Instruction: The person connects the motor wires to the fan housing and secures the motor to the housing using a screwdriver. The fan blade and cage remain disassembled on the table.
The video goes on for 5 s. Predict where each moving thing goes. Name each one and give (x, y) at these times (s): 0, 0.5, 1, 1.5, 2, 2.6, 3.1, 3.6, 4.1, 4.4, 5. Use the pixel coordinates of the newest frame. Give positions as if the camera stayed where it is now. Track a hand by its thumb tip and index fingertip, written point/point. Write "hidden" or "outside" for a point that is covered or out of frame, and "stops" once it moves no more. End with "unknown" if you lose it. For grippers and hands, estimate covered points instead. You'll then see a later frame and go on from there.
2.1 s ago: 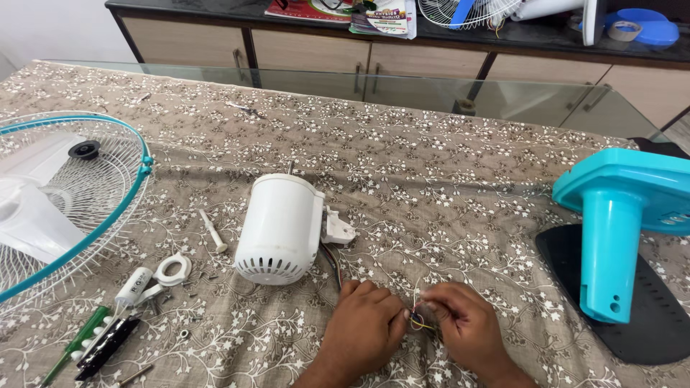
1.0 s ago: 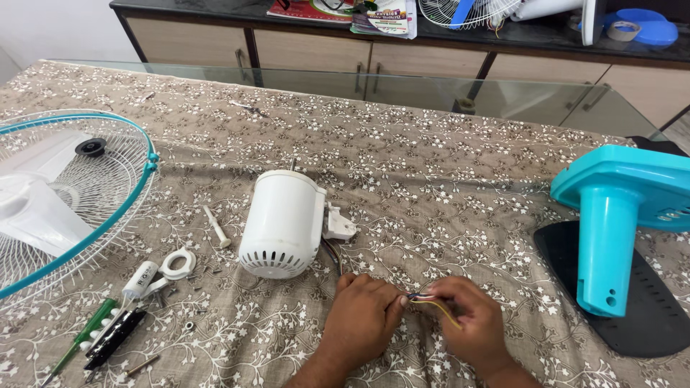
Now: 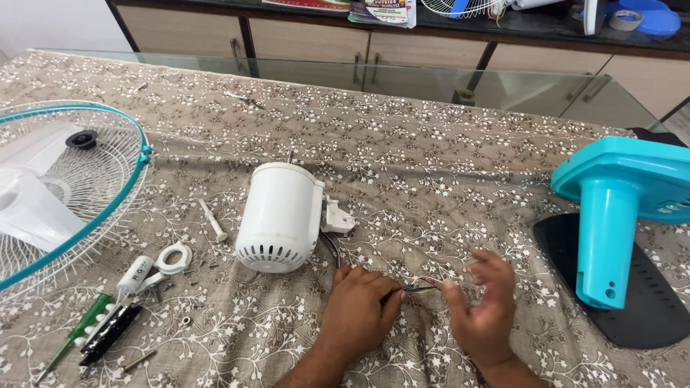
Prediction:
bundle of multicolored motor wires: (410, 288) (406, 291) (407, 291) (407, 291) (413, 296) (413, 293) (413, 295) (413, 291) (415, 295) stops
right hand: (451, 281)/(468, 266) (417, 300)/(423, 293) (418, 302)/(423, 297) (409, 306)/(421, 297) (425, 295)/(424, 292) (424, 294)/(428, 289) (420, 300)/(427, 296) (420, 307)/(429, 269) (443, 289)/(441, 286) (441, 315)/(443, 311) (426, 313)/(430, 302)

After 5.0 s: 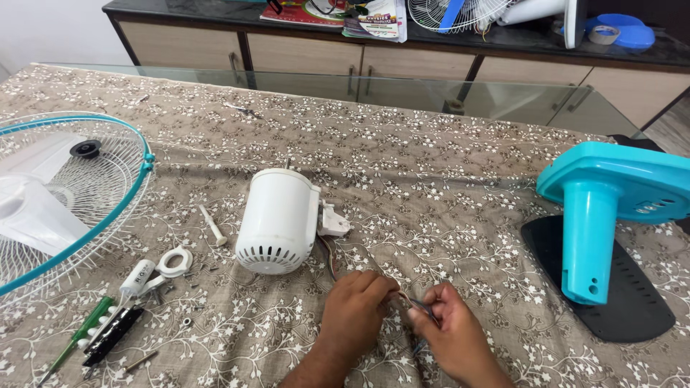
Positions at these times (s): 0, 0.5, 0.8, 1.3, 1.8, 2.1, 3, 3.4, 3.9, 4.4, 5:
bundle of multicolored motor wires: (408, 299) (404, 296) (402, 295) (404, 296) (342, 293) (339, 298) (328, 307) (319, 312) (322, 315) stops
turquoise plastic fan base housing: (598, 202) (598, 202) (598, 202) (598, 202) (598, 202) (598, 202) (598, 202) (598, 202) (598, 202) (592, 201) (534, 190)
left hand: (393, 299)/(392, 289) (392, 298)/(393, 285) (391, 297)/(391, 288) (392, 297)/(392, 288) (433, 312)/(418, 324) (426, 312)/(414, 324) (424, 328)/(416, 328) (408, 311)/(406, 309) stops
right hand: (417, 313)/(422, 303) (431, 309)/(420, 301) (445, 303)/(431, 297) (449, 307)/(434, 297) (439, 320)/(430, 316) (435, 322)/(428, 316) (426, 329)/(422, 323) (439, 321)/(432, 312) (580, 286)/(629, 288) (597, 269)/(563, 263) (565, 263)/(498, 264)

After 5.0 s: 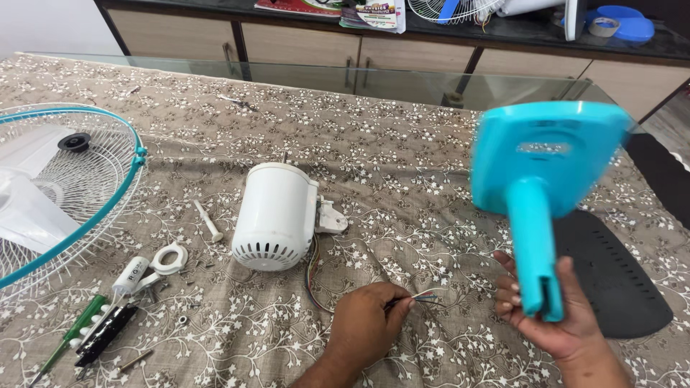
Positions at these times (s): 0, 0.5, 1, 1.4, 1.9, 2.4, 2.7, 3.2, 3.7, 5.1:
bundle of multicolored motor wires: (325, 308) (325, 310) (324, 308) (320, 308) (321, 309) (321, 307) (321, 307) (330, 295) (339, 273) (330, 282)
turquoise plastic fan base housing: (536, 183) (434, 204) (545, 240) (544, 235) (539, 236) (524, 234) (532, 233) (543, 224) (520, 203) (520, 209)
left hand: (412, 304)/(407, 301) (412, 303)/(408, 301) (407, 296)/(402, 294) (393, 284)/(389, 284) (398, 290)/(395, 289) (400, 293)/(396, 293) (387, 277)/(388, 285) (398, 280)/(398, 287) (410, 267)/(413, 258) (419, 276)/(420, 263)
right hand: (567, 258)/(498, 259) (489, 268)/(463, 271) (487, 279)/(476, 261) (505, 276)/(478, 258) (496, 275)/(469, 262) (455, 296)/(455, 269) (462, 278)/(454, 268) (502, 249)/(480, 234) (496, 213)/(471, 210) (495, 220)/(467, 218)

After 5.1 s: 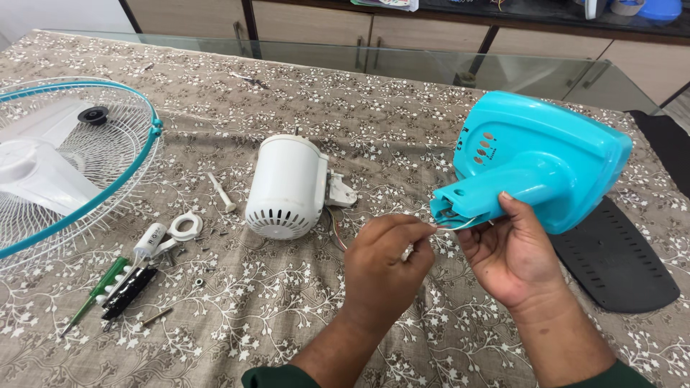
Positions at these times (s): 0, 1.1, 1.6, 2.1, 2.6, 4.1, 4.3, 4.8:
turquoise plastic fan base housing: (533, 172) (536, 174) (532, 177) (530, 175) (533, 180) (526, 185) (527, 188) (505, 190)
left hand: (428, 240)/(429, 226) (438, 242)/(443, 229) (428, 232)/(428, 217) (442, 250)/(443, 237) (446, 244)/(450, 200) (438, 255)/(387, 180) (436, 255)/(373, 190) (418, 267)/(365, 218)
right hand: (505, 191)/(477, 189) (501, 200)/(475, 200) (495, 203)/(469, 201) (493, 206)/(467, 204) (494, 210)/(468, 207) (483, 220)/(461, 221) (480, 224)/(460, 222) (450, 243)/(434, 239)

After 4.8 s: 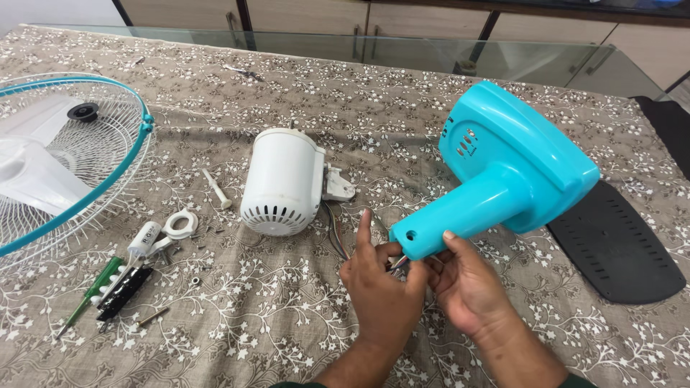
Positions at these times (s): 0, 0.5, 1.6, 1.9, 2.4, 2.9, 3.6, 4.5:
bundle of multicolored motor wires: (342, 252) (342, 251) (343, 255) (333, 232) (337, 241) (332, 242) (326, 244) (326, 231)
turquoise plastic fan base housing: (505, 181) (503, 186) (489, 179) (503, 190) (513, 188) (514, 186) (517, 191) (518, 192)
left hand: (417, 262)/(362, 213) (425, 266)/(365, 218) (408, 277)/(350, 214) (408, 272)/(336, 210) (420, 277)/(387, 252) (394, 273)/(392, 275) (400, 267)/(394, 263) (378, 274)/(382, 268)
right hand: (449, 236)/(433, 233) (443, 247)/(428, 241) (445, 248)/(429, 239) (445, 252)/(432, 242) (449, 246)/(437, 238) (449, 244)/(435, 235) (441, 251)/(436, 237) (441, 252)/(439, 237)

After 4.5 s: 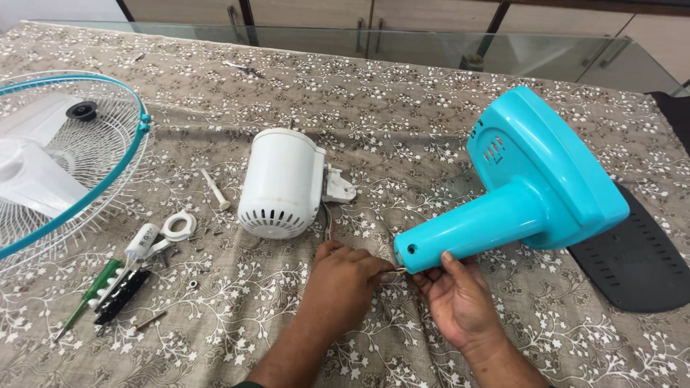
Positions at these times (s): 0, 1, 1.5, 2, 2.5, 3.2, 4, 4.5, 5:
bundle of multicolored motor wires: (329, 232) (388, 258) (393, 263) (360, 249) (366, 230) (364, 235) (359, 216) (343, 217) (333, 209)
turquoise plastic fan base housing: (528, 193) (530, 193) (527, 193) (532, 190) (529, 189) (533, 188) (528, 191) (510, 187) (506, 194)
left hand: (383, 277)/(386, 270) (390, 268)/(387, 244) (387, 260)/(368, 213) (356, 245)/(340, 247) (362, 224)/(363, 225) (395, 249)/(386, 232) (406, 242)/(385, 230) (389, 230)/(365, 207) (375, 203)/(356, 190)
right hand: (447, 254)/(446, 238) (447, 251)/(442, 235) (439, 248)/(438, 236) (441, 233)/(437, 226) (434, 234)/(433, 224) (438, 233)/(436, 223) (427, 234)/(421, 225) (446, 250)/(455, 248) (502, 249)/(517, 235)

